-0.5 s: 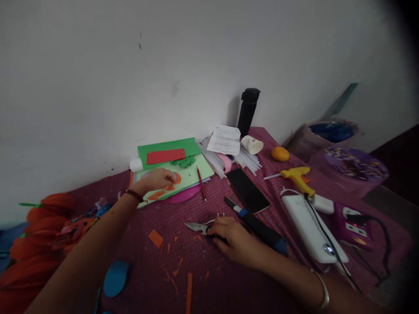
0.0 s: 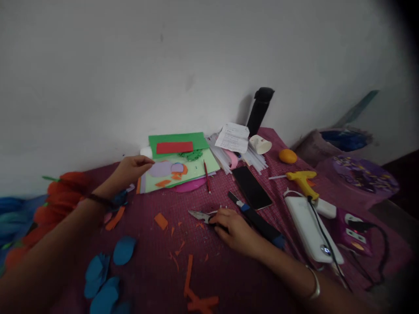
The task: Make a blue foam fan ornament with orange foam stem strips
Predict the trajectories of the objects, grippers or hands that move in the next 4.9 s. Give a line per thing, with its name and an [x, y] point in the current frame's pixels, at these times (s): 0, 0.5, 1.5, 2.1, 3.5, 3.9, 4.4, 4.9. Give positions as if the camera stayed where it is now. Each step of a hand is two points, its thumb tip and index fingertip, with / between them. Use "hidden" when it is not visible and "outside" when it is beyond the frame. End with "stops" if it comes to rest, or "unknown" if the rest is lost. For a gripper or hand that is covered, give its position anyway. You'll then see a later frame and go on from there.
black-handled scissors: [210, 219] [212, 223] [213, 232] stops
blue foam petal piece: [123, 309] [123, 309] [154, 280] [181, 251] [164, 249] [167, 247] [165, 249] [165, 251]
long orange foam strip: [189, 275] [189, 275] [189, 275] [189, 275] [187, 271] [193, 280] [208, 284] [210, 261]
orange foam strip: [204, 303] [204, 303] [204, 303] [204, 303] [204, 303] [189, 292] [196, 300] [196, 298]
orange foam strip: [198, 304] [198, 304] [198, 304] [198, 304] [198, 304] [198, 298] [212, 311] [213, 302]
left hand: [153, 165]/[154, 166] [73, 313]/[85, 299] outside/[153, 309] [168, 272]/[166, 259] [152, 261]/[150, 267] [153, 256]/[152, 265] [153, 258]/[153, 265] [153, 259]/[153, 268]
right hand: [218, 228]/[210, 226] [218, 228]/[211, 227] outside [179, 274]/[184, 276] [195, 285]/[181, 272] [196, 281]/[199, 284] [211, 295]/[203, 297] [201, 226]/[199, 225]

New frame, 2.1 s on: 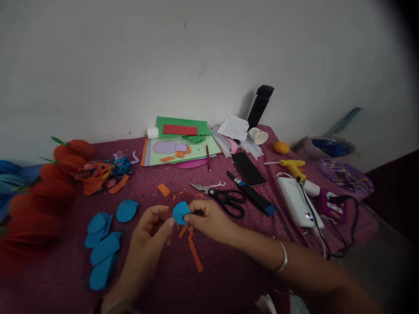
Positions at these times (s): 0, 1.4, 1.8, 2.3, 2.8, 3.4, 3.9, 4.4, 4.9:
blue foam petal piece: [181, 213] [166, 211] [168, 210] [166, 212] [167, 214] [162, 219] [160, 220] [156, 220] [170, 216]
long orange foam strip: [184, 229] [186, 229] [191, 236] [206, 239] [209, 221] [211, 204] [191, 203] [172, 202] [118, 170]
orange foam strip: [193, 248] [193, 248] [188, 246] [194, 251] [194, 249] [194, 249] [202, 261] [174, 207] [117, 174]
orange foam strip: [198, 262] [198, 262] [196, 248] [209, 256] [210, 250] [210, 250] [212, 257] [174, 204] [114, 172]
left hand: [172, 217]/[171, 210] [157, 211]/[154, 218] [157, 210]/[155, 218] [158, 210]/[156, 218] [158, 210]/[156, 221] [158, 212]/[153, 222] [159, 214]/[152, 222] [152, 214]/[146, 220] [162, 222]/[159, 223]
right hand: [182, 222]/[186, 224] [194, 238]/[181, 227] [195, 235]/[197, 236] [208, 245]/[201, 246] [201, 195]/[199, 195] [212, 211]/[208, 213] [210, 243]/[207, 249] [184, 199]/[183, 201] [124, 169]/[125, 170]

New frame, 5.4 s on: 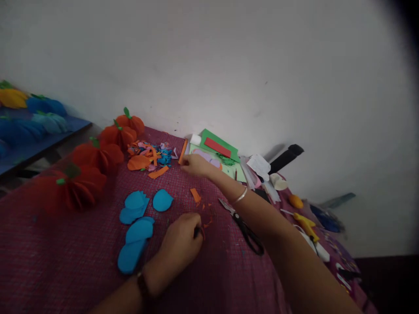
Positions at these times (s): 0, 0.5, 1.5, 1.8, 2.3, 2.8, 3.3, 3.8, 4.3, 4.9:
small orange foam rectangle: [195, 194] [195, 194] [195, 194] [195, 194] [195, 195] [192, 195] [161, 148] hidden hidden hidden
left hand: [196, 232]/[200, 234] [224, 296]/[228, 295] [212, 258]/[217, 266] [212, 257]/[218, 263] [212, 258]/[216, 266] [211, 259]/[216, 266] [212, 258]/[214, 268] [213, 261]/[218, 267] [217, 278]/[224, 282] [218, 275]/[224, 279]
right hand: [183, 168]/[182, 167] [196, 196]/[196, 196] [207, 189]/[205, 191] [204, 195]/[201, 194] [198, 194]/[200, 196] [192, 196]/[197, 199] [162, 150]/[163, 145] [204, 193]/[199, 193] [206, 204]/[206, 208] [214, 223]/[215, 225]

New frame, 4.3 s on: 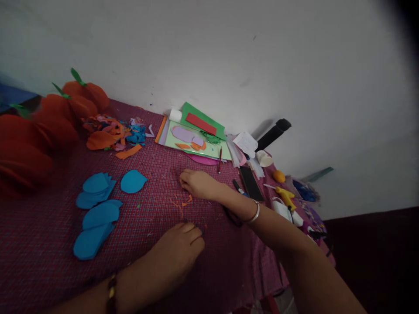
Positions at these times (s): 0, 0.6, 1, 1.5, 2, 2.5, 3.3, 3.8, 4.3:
thin orange foam trimmings: [182, 203] [187, 204] [177, 207] [172, 205] [163, 182] [123, 121] hidden hidden hidden
left hand: [193, 252]/[200, 255] [194, 249]/[201, 252] [193, 250]/[200, 253] [194, 252]/[201, 253] [198, 252]/[202, 252] [202, 247]/[199, 245] [196, 243]/[202, 250] stops
right hand: [184, 184]/[185, 187] [193, 202]/[193, 203] [182, 201]/[181, 204] [176, 202]/[177, 205] [171, 183]/[171, 185] [126, 124]/[123, 121] [192, 185]/[191, 186] [185, 188]/[182, 187] [186, 184]/[186, 187]

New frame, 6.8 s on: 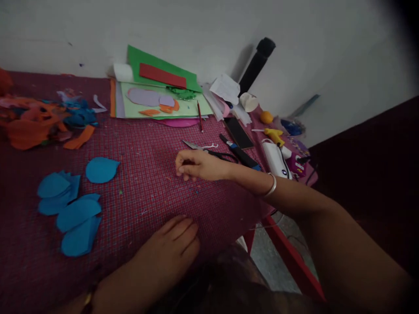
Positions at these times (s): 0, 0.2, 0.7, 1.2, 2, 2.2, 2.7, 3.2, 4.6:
left hand: [186, 247]/[200, 244] [183, 256]/[202, 253] [164, 220]/[173, 217] [163, 218]/[174, 217] [170, 217]/[178, 214] [176, 218]/[181, 212] [182, 219]/[184, 209] [183, 219]/[183, 214] [72, 215]/[70, 204]
right hand: [180, 173]/[182, 174] [198, 182]/[197, 184] [201, 185]/[204, 188] [197, 180]/[198, 184] [170, 152]/[171, 155] [114, 113]/[113, 117] [56, 83]/[57, 88] [109, 175]/[81, 176] [174, 187]/[177, 188]

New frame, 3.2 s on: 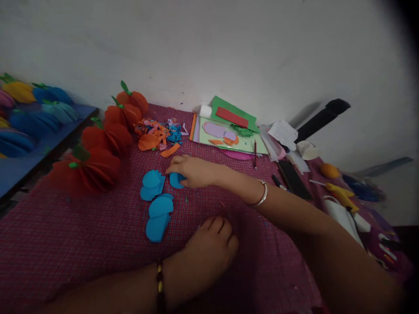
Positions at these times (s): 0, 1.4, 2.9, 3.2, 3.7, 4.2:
blue foam petal piece: [161, 206] [161, 206] [166, 198] [166, 198] [168, 190] [231, 207]
left hand: [232, 250]/[230, 244] [167, 207]/[164, 197] [169, 204]/[156, 209] [166, 206]/[156, 208] [167, 200]/[159, 202] [233, 216]/[230, 210]
right hand: [182, 182]/[166, 176] [232, 213]/[235, 216] [234, 213]/[222, 204] [233, 214]/[227, 216] [235, 218]/[228, 212] [238, 216]/[242, 213]

